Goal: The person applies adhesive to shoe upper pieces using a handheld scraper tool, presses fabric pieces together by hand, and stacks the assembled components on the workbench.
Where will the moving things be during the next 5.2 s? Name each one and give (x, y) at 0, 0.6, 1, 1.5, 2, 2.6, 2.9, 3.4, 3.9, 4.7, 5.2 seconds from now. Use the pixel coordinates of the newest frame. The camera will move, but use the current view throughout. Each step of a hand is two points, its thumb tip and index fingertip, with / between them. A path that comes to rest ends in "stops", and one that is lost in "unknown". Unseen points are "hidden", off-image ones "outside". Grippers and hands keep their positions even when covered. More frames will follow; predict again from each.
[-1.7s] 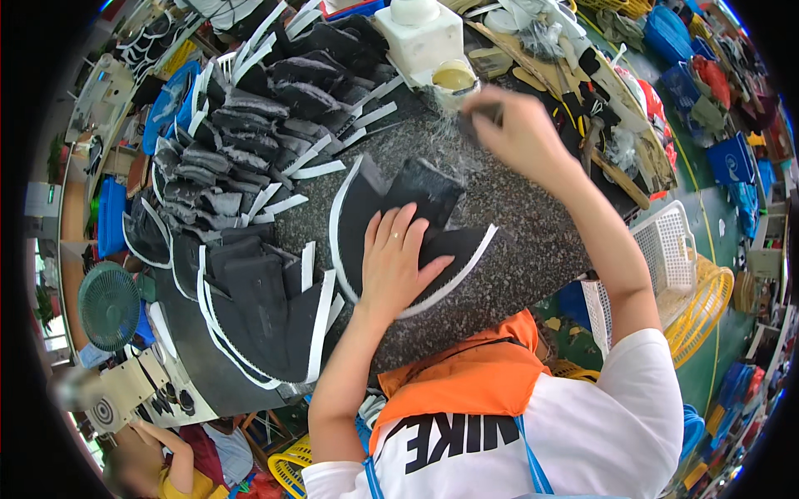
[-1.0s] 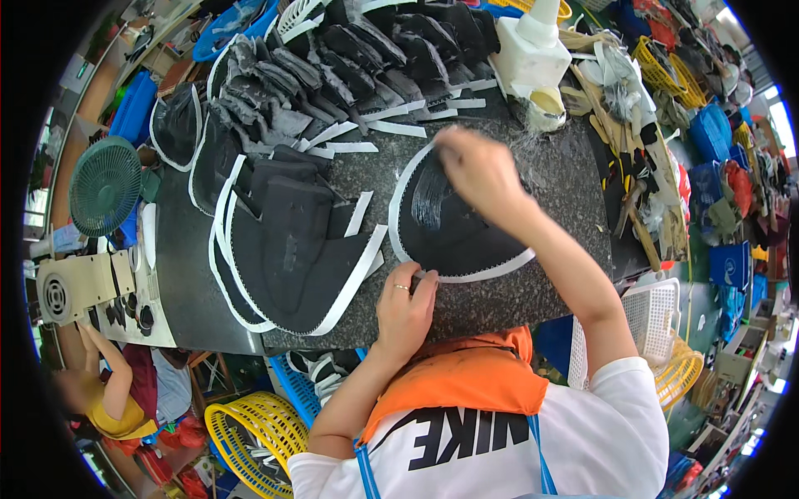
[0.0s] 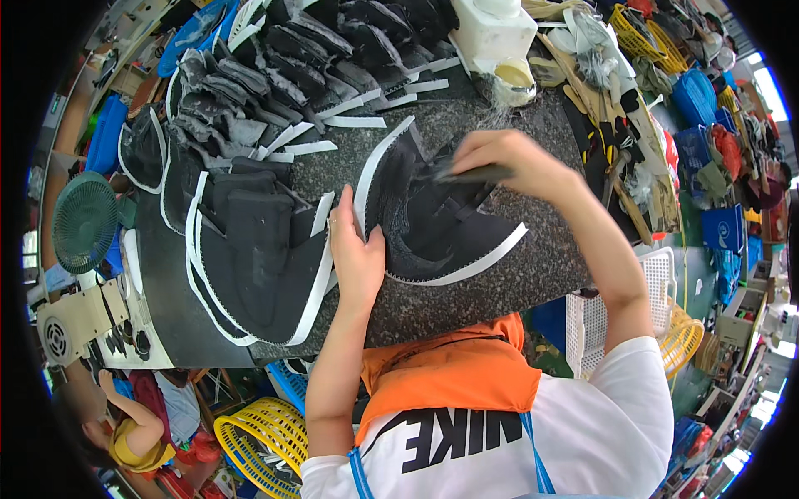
dark handheld glue scraper: (474, 175) (478, 271) (446, 81) (536, 75) (527, 66) (518, 69) (514, 68) (513, 68) (511, 73) (481, 93) (501, 150)
black shoe upper with white trim: (427, 215) (427, 212) (426, 197) (209, 139) (137, 170) stops
black shoe upper with white trim: (260, 264) (260, 264) (260, 264) (260, 264) (267, 270) (271, 248) (263, 268) (273, 273) (391, 251) (421, 193) (418, 201)
left hand: (373, 232)/(345, 189) (375, 215)/(353, 175) (366, 205)/(349, 184) (144, 212)/(113, 193) (260, 221)/(226, 198) (234, 203)/(217, 202) (226, 238)/(202, 211) (273, 233)/(263, 197) (399, 206)/(408, 156) (477, 229)/(477, 184) (474, 227)/(465, 187)
right hand: (480, 177)/(458, 168) (482, 258)/(465, 247) (448, 86)/(457, 79) (535, 73)/(538, 66) (525, 64)/(532, 61) (519, 70)/(523, 63) (516, 70)/(520, 63) (517, 69)/(519, 62) (515, 71)/(513, 64) (482, 104)/(482, 89) (498, 160)/(490, 147)

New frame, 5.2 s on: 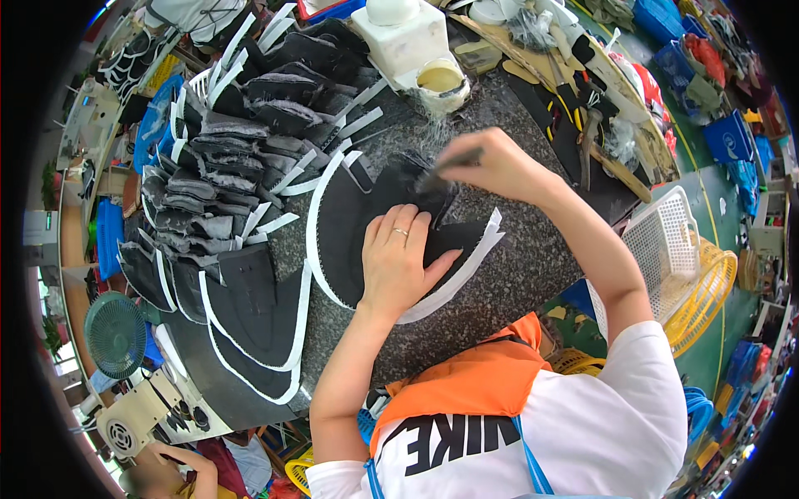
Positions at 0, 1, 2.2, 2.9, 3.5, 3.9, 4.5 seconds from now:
dark handheld glue scraper: (452, 165) (449, 163) (357, 243) (446, 67) (446, 225) (442, 293) (531, 190)
black shoe upper with white trim: (387, 235) (387, 235) (387, 235) (392, 231) (400, 231) (395, 226) (404, 225)
left hand: (450, 251)/(426, 216) (442, 245)/(408, 222) (411, 322)/(388, 307) (373, 299)/(320, 264) (352, 272)/(326, 240) (350, 269)/(331, 232) (350, 266)/(340, 230)
right hand: (452, 177)/(439, 166) (446, 167)/(435, 157) (362, 208)/(353, 197) (455, 60)/(452, 49) (448, 249)/(420, 235) (443, 282)/(416, 282) (520, 190)/(514, 173)

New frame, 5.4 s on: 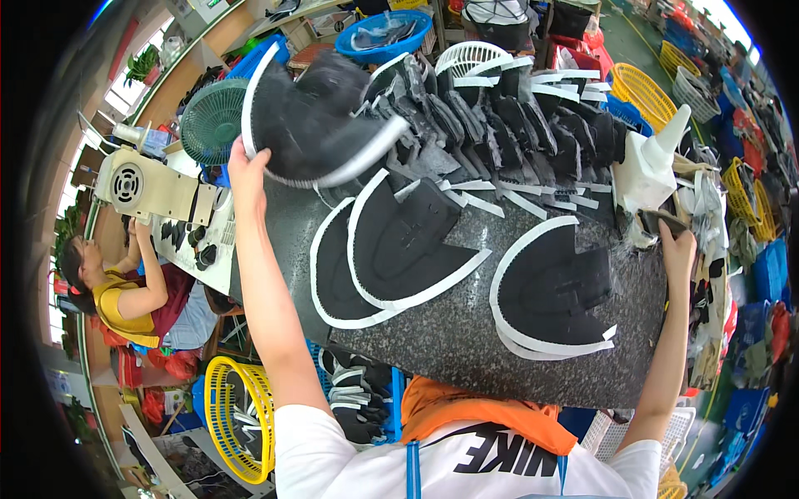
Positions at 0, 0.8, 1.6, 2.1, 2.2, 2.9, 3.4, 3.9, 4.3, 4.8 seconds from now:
dark handheld glue scraper: (662, 222) (619, 245) (623, 229) (645, 217) (638, 226) (589, 241) (523, 326) (640, 240) (611, 296) (585, 340)
left hand: (268, 157)/(256, 137) (565, 327)/(584, 288) (556, 327)/(573, 281) (567, 322)/(576, 275) (567, 327)/(576, 282) (509, 334)/(514, 311) (503, 331)/(488, 294) (510, 281)/(493, 242) (504, 281)/(501, 247) (506, 275)/(513, 246)
right hand: (659, 218)/(666, 228) (619, 247)/(616, 237) (616, 236)/(615, 216) (646, 223)/(645, 214) (639, 227)/(638, 218) (583, 246)/(578, 230) (538, 321)/(525, 308) (630, 247)/(628, 236) (608, 306)/(597, 291) (587, 340)/(582, 324)

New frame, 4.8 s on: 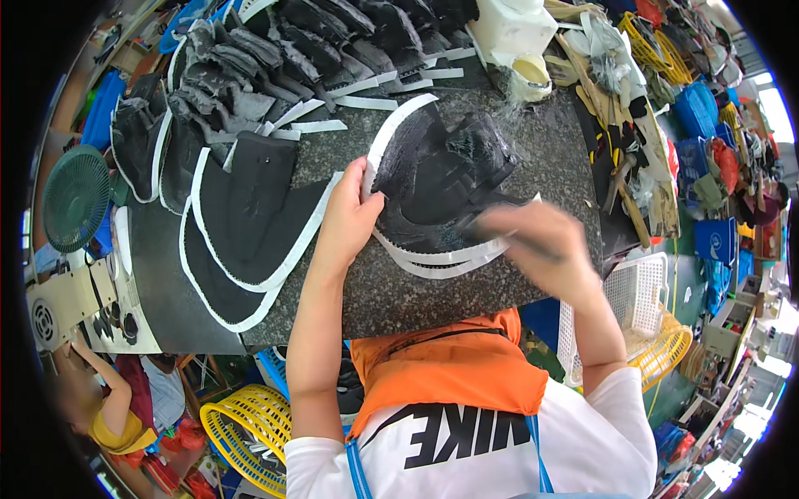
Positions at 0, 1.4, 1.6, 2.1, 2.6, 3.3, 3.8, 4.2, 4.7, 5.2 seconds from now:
dark handheld glue scraper: (506, 235) (550, 70) (550, 71) (548, 73) (552, 66) (523, 145) (490, 93) (561, 91) (432, 160) (500, 143)
black shoe upper with white trim: (437, 181) (145, 167) stops
black shoe upper with white trim: hidden (216, 441) (216, 441) (216, 441) (456, 190) (442, 192) stops
right hand: (509, 232)/(492, 217) (550, 70)/(562, 77) (552, 72)/(567, 77) (544, 71)/(555, 72) (553, 70)/(558, 62) (532, 146)/(526, 132) (492, 104)/(484, 85) (555, 101)/(550, 88) (452, 146)/(441, 134) (514, 139)/(500, 128)

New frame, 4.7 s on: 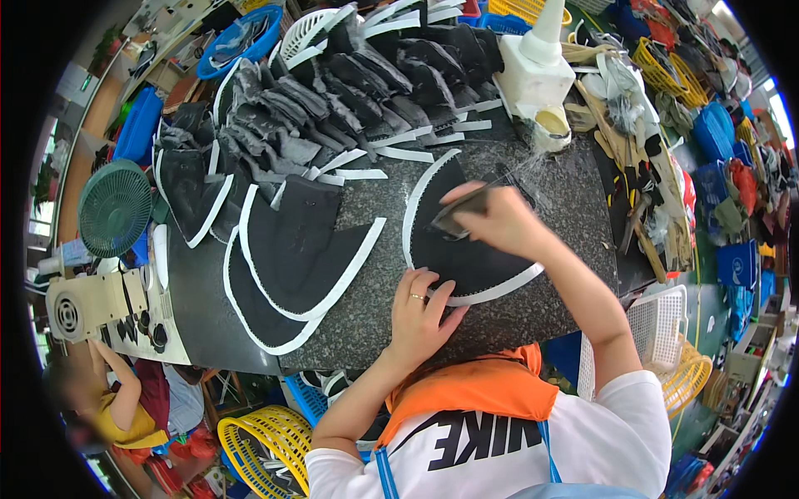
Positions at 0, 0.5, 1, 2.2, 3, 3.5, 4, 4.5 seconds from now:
dark handheld glue scraper: (461, 210) (522, 194) (500, 183) (460, 277) (580, 120) (571, 107) (569, 115) (559, 113)
black shoe upper with white trim: (472, 237) (472, 237) (469, 234) (465, 235) (309, 206) (179, 210) stops
black shoe upper with white trim: (303, 249) (303, 249) (303, 249) (303, 249) (303, 249) (319, 244) (267, 318) (285, 290)
black shoe upper with white trim: (262, 318) (262, 318) (262, 318) (262, 318) (262, 318) (262, 318) (262, 318) (291, 304)
left hand: (458, 309)/(450, 286) (441, 305)/(404, 255) (424, 256)/(419, 216) (418, 242)/(425, 212) (262, 252)/(241, 223) (305, 201)/(282, 182) (225, 263)/(217, 248) (269, 241)/(255, 235)
right hand: (479, 198)/(469, 185) (533, 190)/(521, 180) (508, 198)/(492, 188) (467, 283)/(451, 277) (582, 117)/(587, 116) (563, 109)/(575, 110) (564, 114)/(584, 122) (553, 114)/(569, 119)

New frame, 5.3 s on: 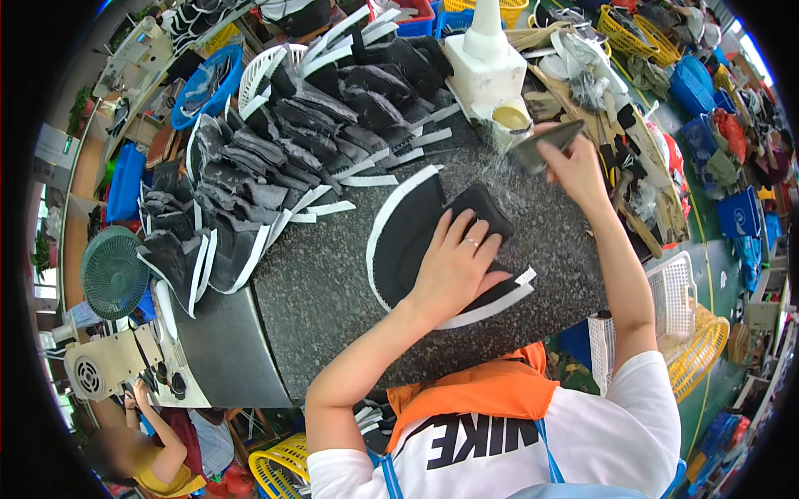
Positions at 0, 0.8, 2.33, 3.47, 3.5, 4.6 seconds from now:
dark handheld glue scraper: (544, 146) (533, 223) (435, 230) (445, 244) (451, 245) (445, 178)
left hand: (496, 267)/(494, 234) (488, 273)/(477, 240) (426, 330)/(401, 309) (395, 268)/(378, 237) (395, 267)/(379, 236) (393, 261)/(385, 229)
right hand: (534, 150)/(527, 135) (530, 229)/(519, 215) (432, 238)/(420, 220) (460, 231)/(440, 223) (464, 233)/(443, 225) (448, 192)/(442, 184)

